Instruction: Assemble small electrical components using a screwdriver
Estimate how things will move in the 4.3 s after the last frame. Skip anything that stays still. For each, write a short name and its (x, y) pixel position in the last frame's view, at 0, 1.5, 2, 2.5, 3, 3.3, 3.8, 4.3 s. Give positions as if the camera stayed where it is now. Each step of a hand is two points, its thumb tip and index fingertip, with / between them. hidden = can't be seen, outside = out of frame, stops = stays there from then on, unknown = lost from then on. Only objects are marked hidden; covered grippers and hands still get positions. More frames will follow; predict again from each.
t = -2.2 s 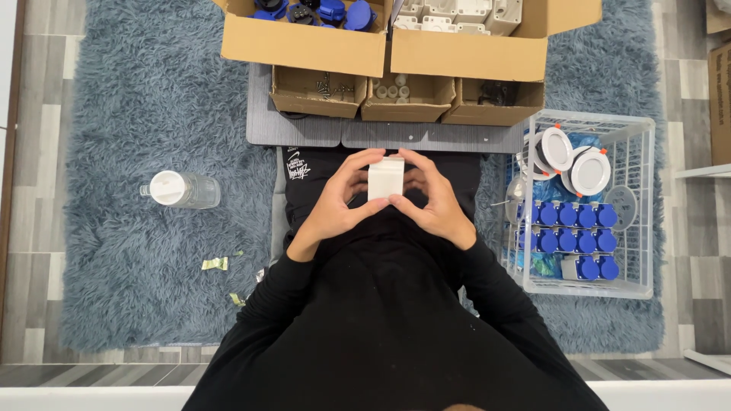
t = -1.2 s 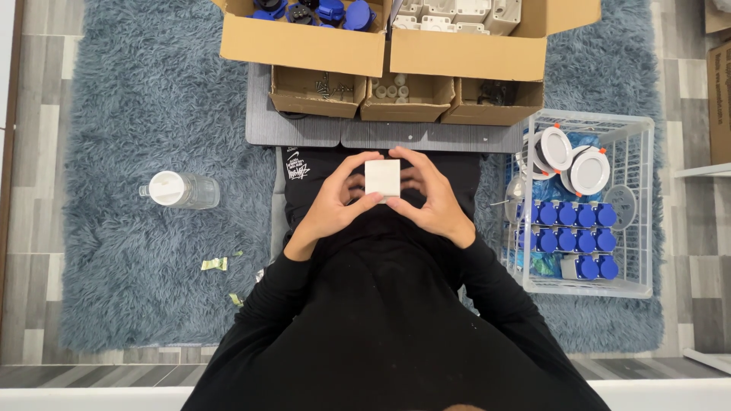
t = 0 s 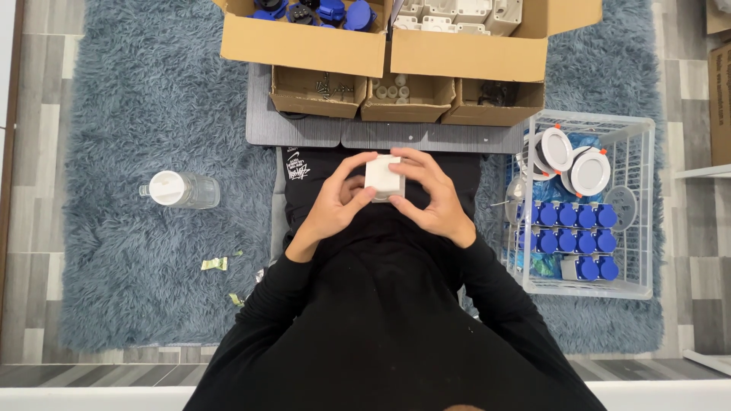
white plastic housing box: (384, 177) (511, 12) stops
white socket with blue cap: (580, 268) (580, 268) (580, 268) (583, 269) (579, 272) (579, 270) (623, 227) (452, 146)
left hand: (375, 191)/(376, 156) (389, 206)/(391, 184) (379, 265)/(393, 262) (347, 275)/(374, 267) (400, 276)/(408, 258) (407, 286)/(416, 278) (392, 302)/(397, 302) (402, 189)/(403, 154)

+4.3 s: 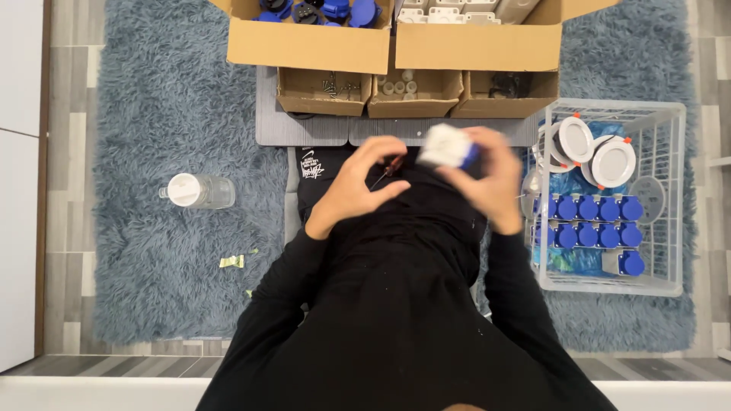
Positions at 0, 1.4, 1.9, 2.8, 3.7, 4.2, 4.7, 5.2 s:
white socket with blue cap: (449, 148) (383, 133) (386, 135) stops
left hand: (409, 188)/(409, 154) (387, 143)/(387, 118) (382, 131)/(388, 121) (381, 134)/(384, 122) (380, 134)/(379, 124) (382, 135)/(385, 121) (388, 131)/(383, 123) (386, 129)/(387, 123)
right hand: (440, 165)/(470, 138) (445, 142)/(459, 125) (381, 150)/(389, 118) (380, 149)/(387, 119) stops

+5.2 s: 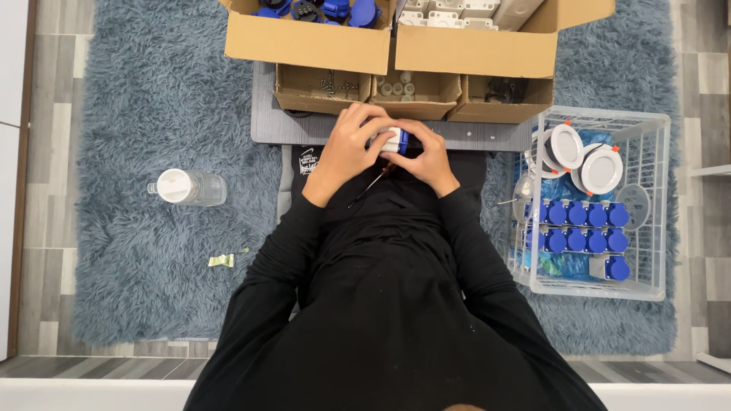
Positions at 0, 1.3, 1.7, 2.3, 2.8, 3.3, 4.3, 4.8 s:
orange-handled screwdriver: (385, 170) hidden hidden (427, 206) (479, 181) (483, 169) (473, 172) (475, 169)
left hand: (393, 130)/(394, 124) (396, 148)/(392, 134) stops
right hand: (383, 153)/(394, 125) (394, 182)/(392, 178) (393, 179)/(394, 176) (422, 225)/(426, 200) (495, 194)/(489, 178) (512, 174)/(513, 168) (503, 166)/(493, 180) (492, 177)/(490, 160)

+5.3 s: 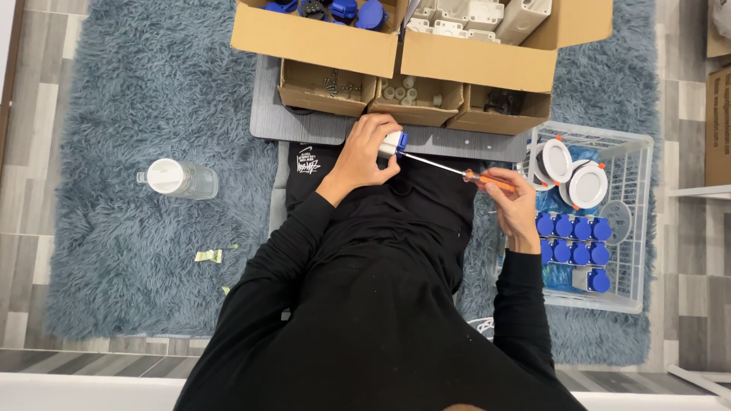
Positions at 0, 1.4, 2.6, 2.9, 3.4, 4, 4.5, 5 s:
right hand: (486, 183)/(492, 167) (494, 174)/(492, 169) (500, 171)/(487, 171) (490, 182)/(499, 165) (496, 178)/(499, 169) (502, 175)/(501, 165) (505, 172)/(498, 167) (499, 178)/(497, 166)

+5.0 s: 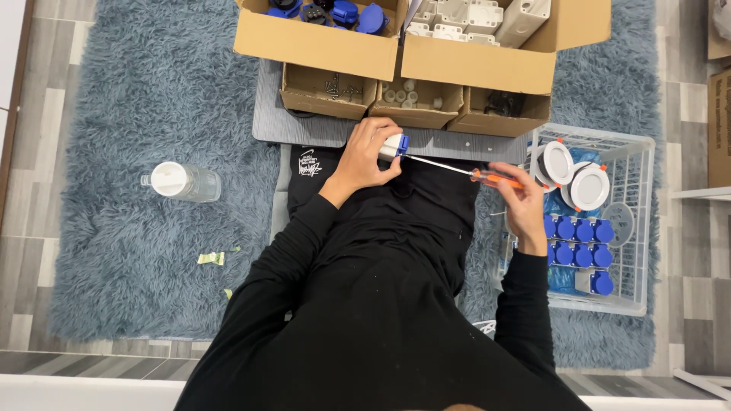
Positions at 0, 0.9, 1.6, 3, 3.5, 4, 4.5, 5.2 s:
orange-handled screwdriver: (476, 175) (484, 177) (497, 174) (476, 175) stops
left hand: (399, 158)/(403, 129) (406, 151)/(408, 149) (373, 110)/(376, 107) (393, 158)/(405, 146) (403, 154)/(398, 152) stops
right hand: (499, 179)/(497, 166) (505, 185)/(504, 178) (521, 186)/(519, 177) (515, 178)/(509, 171) (511, 175)/(505, 169) (512, 175)/(506, 168) (513, 175)/(507, 169) (503, 167)/(494, 173)

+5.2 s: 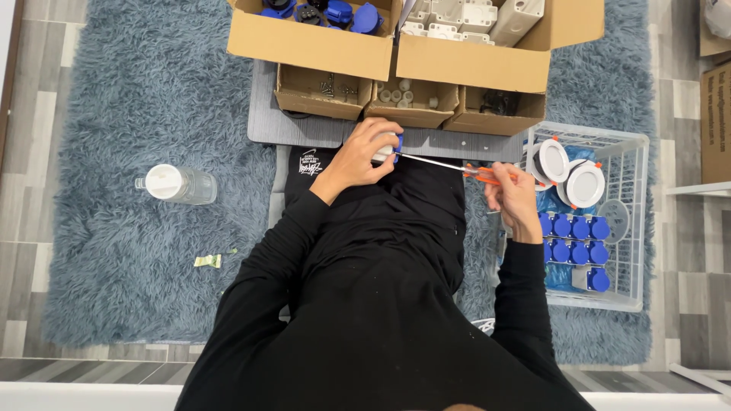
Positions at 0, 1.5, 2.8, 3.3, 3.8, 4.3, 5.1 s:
orange-handled screwdriver: (468, 170) (467, 173) (473, 169) (477, 173) (481, 171) (492, 169) (478, 167)
left hand: (396, 154)/(397, 148) (392, 158)/(394, 150) (394, 157)/(401, 143) (398, 155)/(405, 141) (407, 150)/(411, 145) (361, 95)/(348, 98) (402, 157)/(401, 126)
right hand: (500, 164)/(490, 171) (497, 161)/(480, 167) (498, 163)/(489, 161) (493, 179)/(493, 171) (500, 177)/(501, 169) (512, 179)/(512, 170) (510, 175)/(504, 163)

